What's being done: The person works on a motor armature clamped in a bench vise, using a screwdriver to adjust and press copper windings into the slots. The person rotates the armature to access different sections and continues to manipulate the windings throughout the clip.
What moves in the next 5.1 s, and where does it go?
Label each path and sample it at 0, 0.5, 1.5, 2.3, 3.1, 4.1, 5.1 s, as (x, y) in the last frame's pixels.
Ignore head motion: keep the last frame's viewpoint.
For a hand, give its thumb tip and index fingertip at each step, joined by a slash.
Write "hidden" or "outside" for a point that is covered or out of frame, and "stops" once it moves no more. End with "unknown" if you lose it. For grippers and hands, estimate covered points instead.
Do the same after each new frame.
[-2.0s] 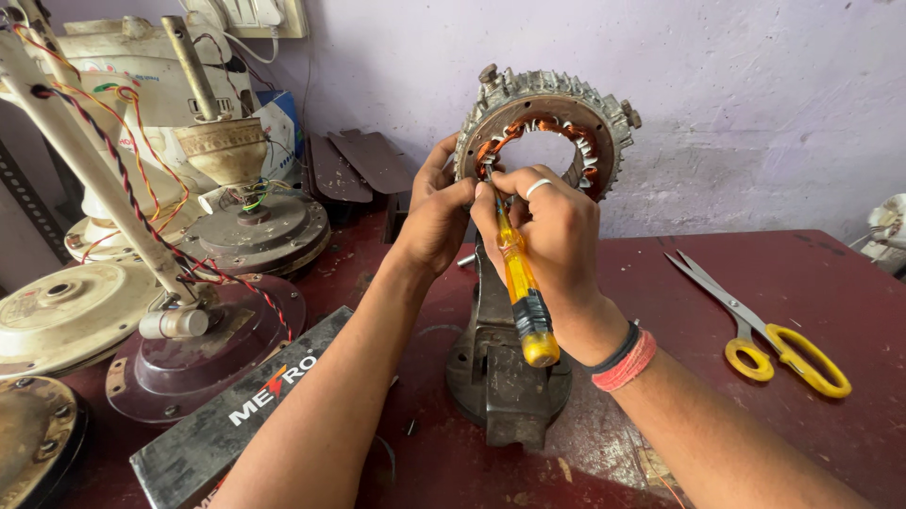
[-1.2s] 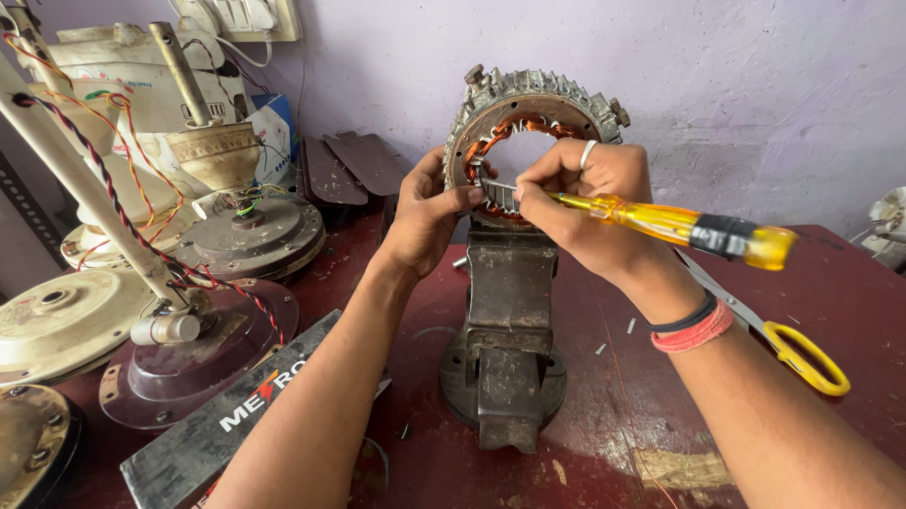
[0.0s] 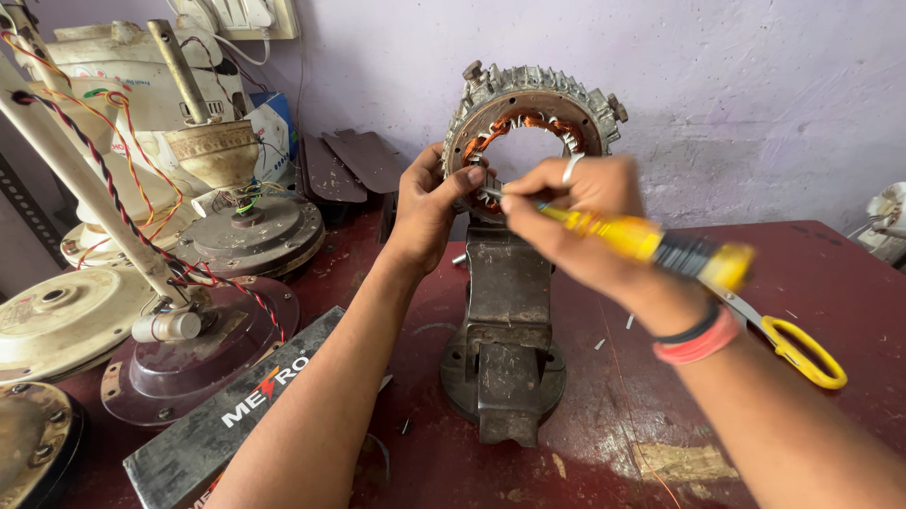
yellow-handled screwdriver: (617, 232) (665, 179) (644, 214) (564, 311) (527, 308) (501, 287) (500, 284)
right hand: (510, 201)/(507, 199) (536, 186)/(532, 178) (516, 198)/(514, 197) (508, 225)/(516, 223) (489, 236)/(492, 221) (476, 233)/(483, 226) (464, 240)/(477, 247)

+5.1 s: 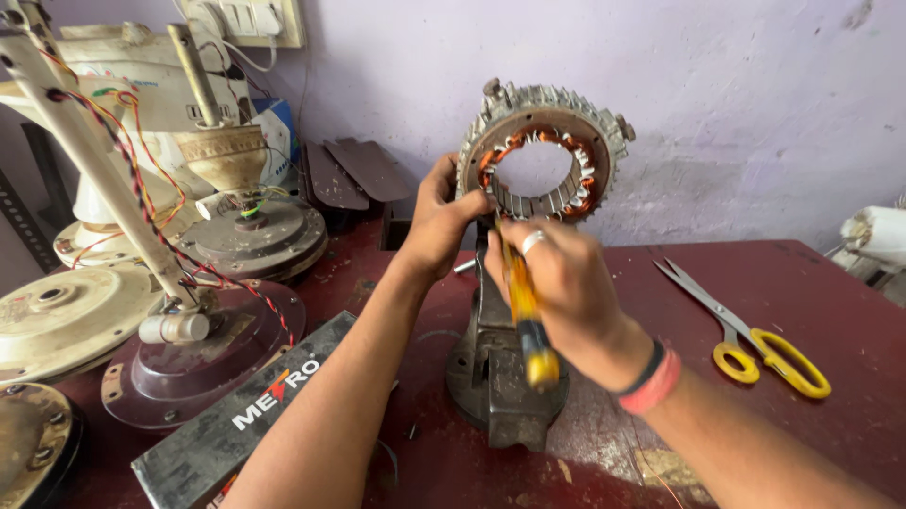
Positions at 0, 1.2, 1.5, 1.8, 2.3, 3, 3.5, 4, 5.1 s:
yellow-handled screwdriver: (521, 290) (627, 429) (601, 481) outside (726, 451) (689, 406) (680, 407) (632, 405) (639, 414)
motor stator ring with copper windings: (539, 157) (525, 165) (524, 163) (534, 185) (560, 187) (558, 185) stops
left hand: (489, 198)/(487, 161) (512, 233)/(495, 201) (506, 231)/(498, 203) (516, 261)/(499, 227) (551, 277)/(494, 207) (538, 271)/(516, 218) (536, 270)/(525, 228) stops
right hand: (487, 248)/(499, 255) (549, 362)/(560, 354) (517, 448)/(530, 448) outside (632, 349)/(617, 326) (595, 310)/(609, 296) (589, 305)/(602, 305) (564, 302)/(576, 295) (570, 300)/(580, 301)

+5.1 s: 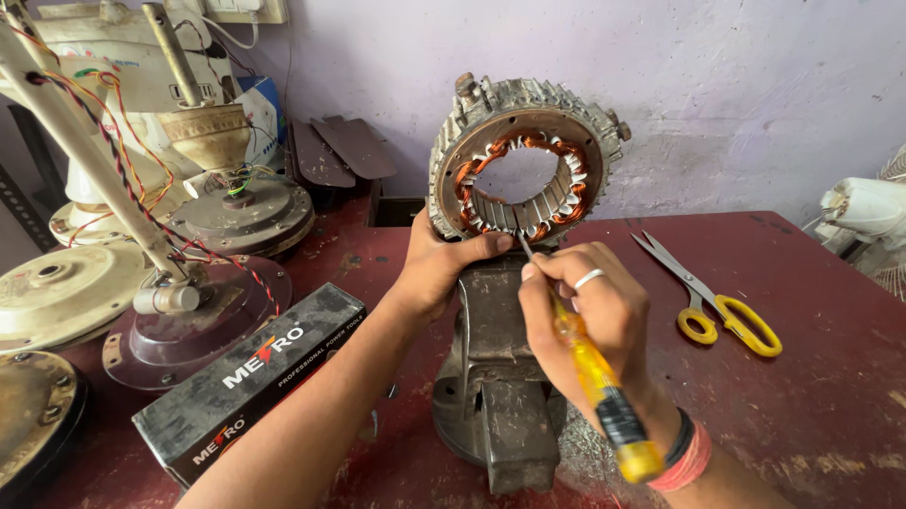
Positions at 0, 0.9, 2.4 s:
yellow-handled screwdriver: (586, 361) (602, 356) (619, 359)

